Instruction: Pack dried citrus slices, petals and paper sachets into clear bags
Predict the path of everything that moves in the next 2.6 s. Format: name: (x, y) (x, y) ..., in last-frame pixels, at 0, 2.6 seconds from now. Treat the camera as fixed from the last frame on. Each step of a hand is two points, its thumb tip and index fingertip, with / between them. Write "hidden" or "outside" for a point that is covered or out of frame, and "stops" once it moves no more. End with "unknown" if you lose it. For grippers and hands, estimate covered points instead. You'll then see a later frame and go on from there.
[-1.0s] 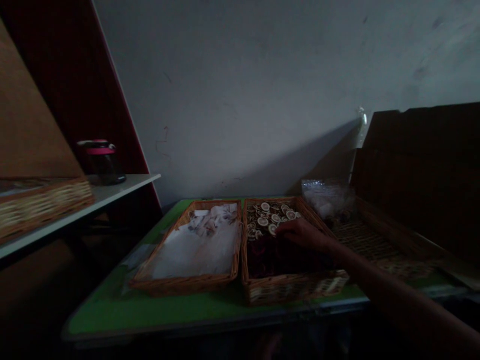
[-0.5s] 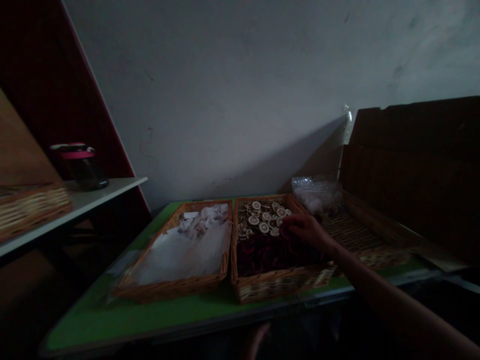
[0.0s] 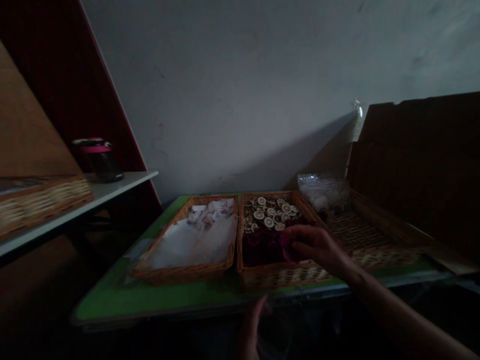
right hand: (291, 246)/(281, 236) (271, 213)/(271, 217)

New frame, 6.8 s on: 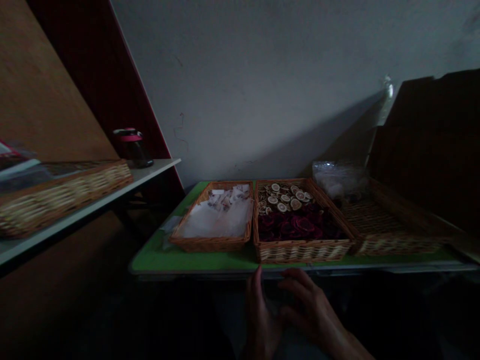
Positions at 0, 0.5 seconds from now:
clear zip bag: (275, 305) (284, 303)
left hand: (271, 301)/(259, 270) (273, 287)/(254, 264)
right hand: (285, 310)/(274, 291) (295, 281)/(296, 284)

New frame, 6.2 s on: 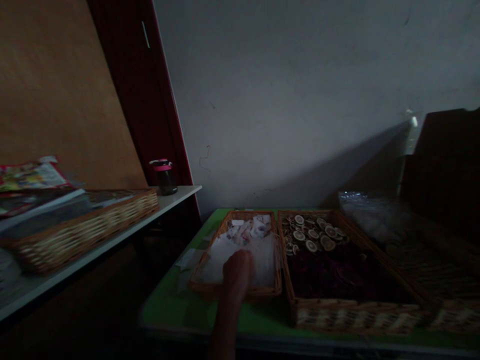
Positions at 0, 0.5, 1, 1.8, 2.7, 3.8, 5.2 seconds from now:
clear zip bag: (259, 263) (258, 262) (327, 333) outside outside outside (351, 352)
left hand: (249, 259)/(251, 265) (249, 257)/(255, 260) outside/(325, 358) outside outside outside outside/(343, 319)

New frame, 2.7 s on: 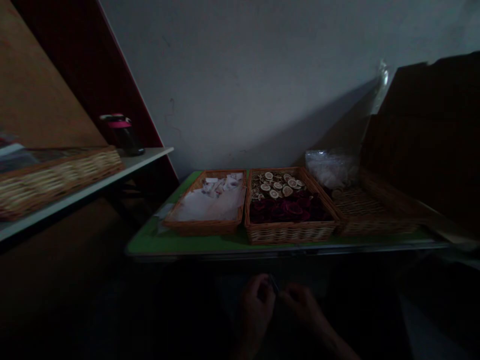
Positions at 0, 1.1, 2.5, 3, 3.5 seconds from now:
clear zip bag: (274, 290) (282, 301) (277, 250) (285, 252) (282, 250)
left hand: (267, 287)/(270, 280) (277, 299)/(278, 295) (276, 260)/(280, 236) (286, 259)/(286, 239) (284, 251)/(281, 235)
right hand: (280, 293)/(289, 304) (288, 319)/(289, 318) (291, 211)/(285, 201) (296, 198)/(296, 199) (304, 186)/(303, 192)

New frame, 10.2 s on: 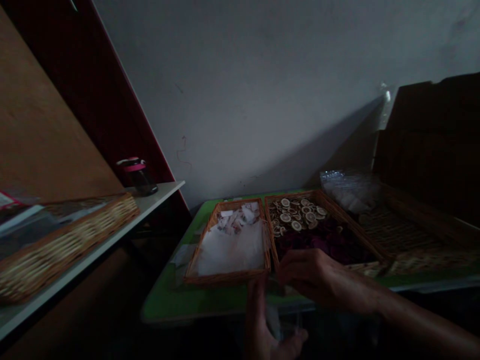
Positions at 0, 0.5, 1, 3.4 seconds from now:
clear zip bag: (283, 320) (304, 280) (345, 286) hidden
left hand: (289, 326)/(265, 277) (310, 281)/(281, 249) (331, 266)/(325, 272) (263, 257)/(259, 244)
right hand: (288, 283)/(277, 295) (326, 306)/(314, 294) (354, 262)/(342, 251) (366, 201)/(369, 205)

